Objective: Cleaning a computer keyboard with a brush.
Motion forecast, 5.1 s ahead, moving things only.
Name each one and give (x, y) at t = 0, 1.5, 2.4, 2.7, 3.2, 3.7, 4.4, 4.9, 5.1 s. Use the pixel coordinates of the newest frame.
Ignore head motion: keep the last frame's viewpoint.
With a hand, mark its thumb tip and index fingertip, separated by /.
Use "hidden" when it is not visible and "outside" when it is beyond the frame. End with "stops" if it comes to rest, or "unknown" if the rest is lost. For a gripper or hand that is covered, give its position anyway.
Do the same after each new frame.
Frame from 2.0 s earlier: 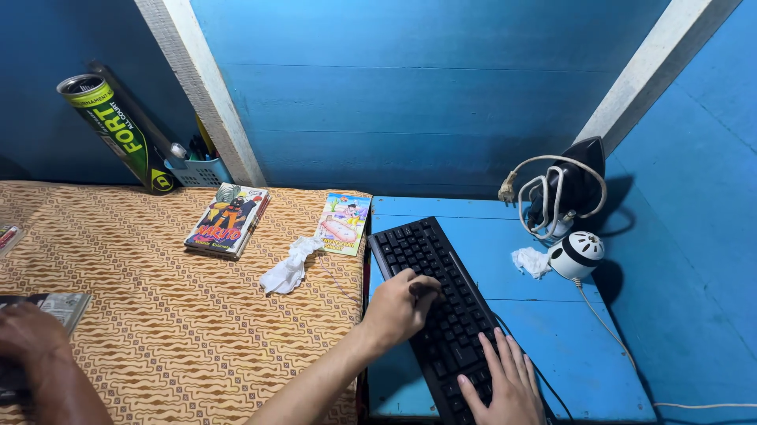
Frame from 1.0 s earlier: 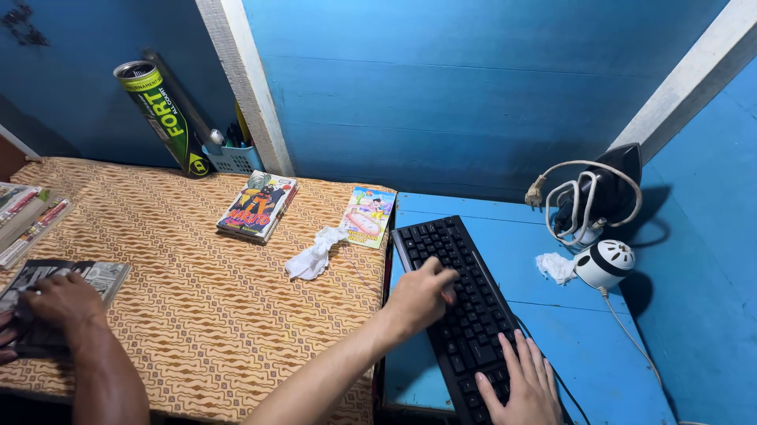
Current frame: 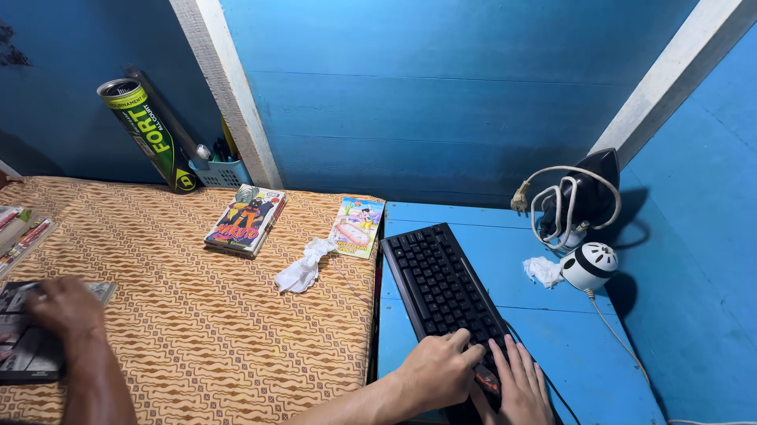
small brush with brown handle: (480, 372) (459, 289) (450, 281) (476, 303) (489, 331) (462, 300) (449, 291) (452, 299) (453, 299)
left hand: (469, 376)/(475, 354) (465, 313)/(446, 309) (452, 288)/(448, 279) (474, 317)/(462, 308) (485, 352)/(475, 338) (451, 307)/(472, 300) (455, 300)/(453, 277) (459, 306)/(449, 299) (459, 306)/(449, 300)

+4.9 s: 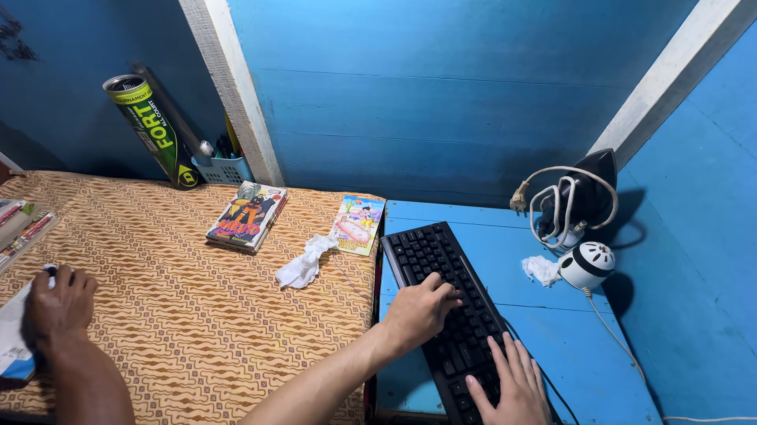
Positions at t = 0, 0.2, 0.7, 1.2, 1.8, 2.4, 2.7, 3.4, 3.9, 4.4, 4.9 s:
small brush with brown handle: (452, 296) (452, 296) (454, 297) (451, 296) (457, 308) (455, 244) (485, 332) (472, 321) stops
left hand: (458, 303)/(449, 296) (459, 303)/(448, 297) (459, 303)/(450, 296) (459, 304)/(449, 297) (461, 314)/(451, 310) (450, 248)/(463, 240) (479, 332)/(483, 307) (481, 315)/(480, 295) stops

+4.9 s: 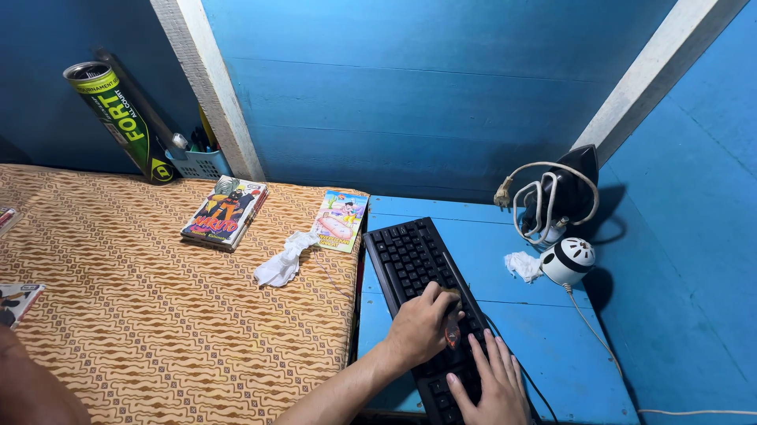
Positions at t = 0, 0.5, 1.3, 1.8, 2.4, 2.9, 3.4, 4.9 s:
black computer keyboard: (436, 319) (438, 319) (437, 323) (436, 320) (435, 311) (437, 301) (438, 299) (425, 334)
small brush with brown handle: (452, 321) (433, 262) (408, 262) (427, 313) (456, 388) (423, 329) (425, 376) (444, 331)
left hand: (460, 319)/(456, 298) (436, 268)/(435, 263) (416, 263)/(406, 263) (450, 356)/(444, 350) (449, 396)/(448, 382) (423, 341)/(419, 329) (423, 376)/(426, 359) (443, 343)/(433, 328)
right hand: (454, 376)/(473, 332) (455, 375)/(475, 333) (455, 377)/(472, 335) (454, 375)/(472, 328) (459, 371)/(474, 324) (454, 358)/(469, 318) (449, 355)/(467, 325) (461, 392)/(459, 339)

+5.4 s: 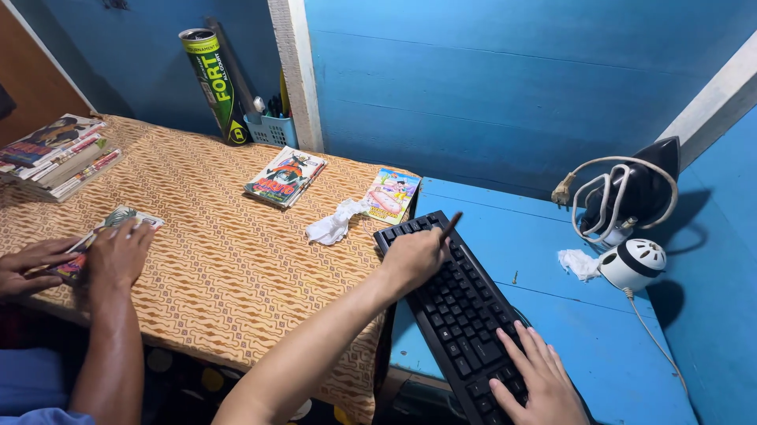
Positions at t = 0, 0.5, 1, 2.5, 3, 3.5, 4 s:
black computer keyboard: (462, 316) (463, 315) (463, 314) (471, 310) (468, 308) (462, 310) (460, 299)
small brush with brown handle: (445, 235) (493, 307) (440, 230) (416, 239) (414, 239) (411, 240) hidden
left hand: (448, 240)/(436, 244) (491, 321)/(475, 314) (444, 237)/(432, 239) (432, 239)/(423, 248) (432, 240)/(425, 243) (431, 243)/(423, 245) (462, 270)/(450, 268)

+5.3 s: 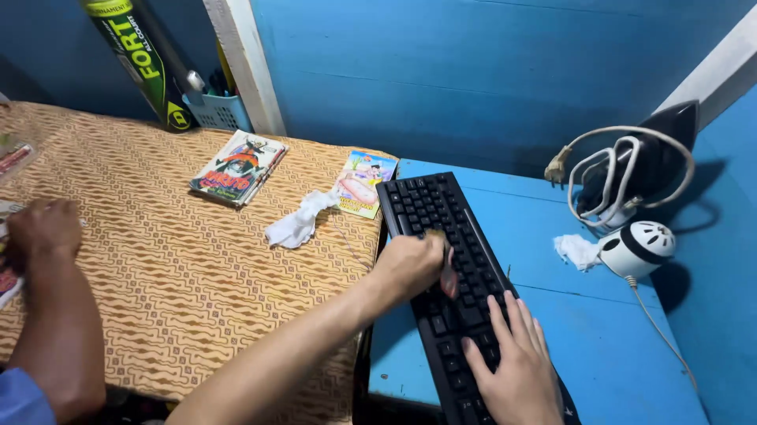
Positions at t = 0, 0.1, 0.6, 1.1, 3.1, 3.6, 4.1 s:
black computer keyboard: (457, 289) (458, 302) (462, 319) (459, 319) hidden hidden hidden
small brush with brown handle: (446, 267) (456, 309) (458, 358) (421, 198) (466, 303) (477, 331) (476, 336)
left hand: (454, 260)/(432, 259) (460, 294)/(439, 291) (479, 363)/(449, 359) (432, 202)/(410, 204) (474, 292)/(446, 286) (485, 319)/(459, 314) (483, 335)/(456, 320)
right hand: (469, 349)/(493, 301) (471, 351)/(495, 302) (487, 394)/(508, 340) (485, 395)/(503, 341) unknown

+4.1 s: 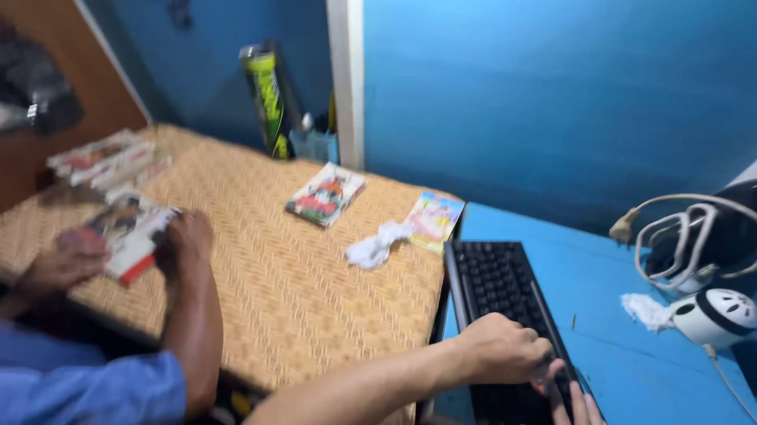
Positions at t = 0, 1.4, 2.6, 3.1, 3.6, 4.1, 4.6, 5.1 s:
black computer keyboard: hidden (513, 351) (515, 350) (516, 350) (519, 353) (521, 354) (520, 351) (530, 354)
small brush with brown handle: (544, 375) (493, 307) (479, 286) (498, 294) (475, 270) (469, 275) (480, 273) (485, 275)
left hand: (551, 375)/(524, 358) (517, 296)/(514, 280) (511, 293)/(498, 284) (520, 299)/(506, 296) (500, 272)/(492, 273) (482, 257)/(473, 280) (486, 270)/(484, 271) (492, 274)/(494, 275)

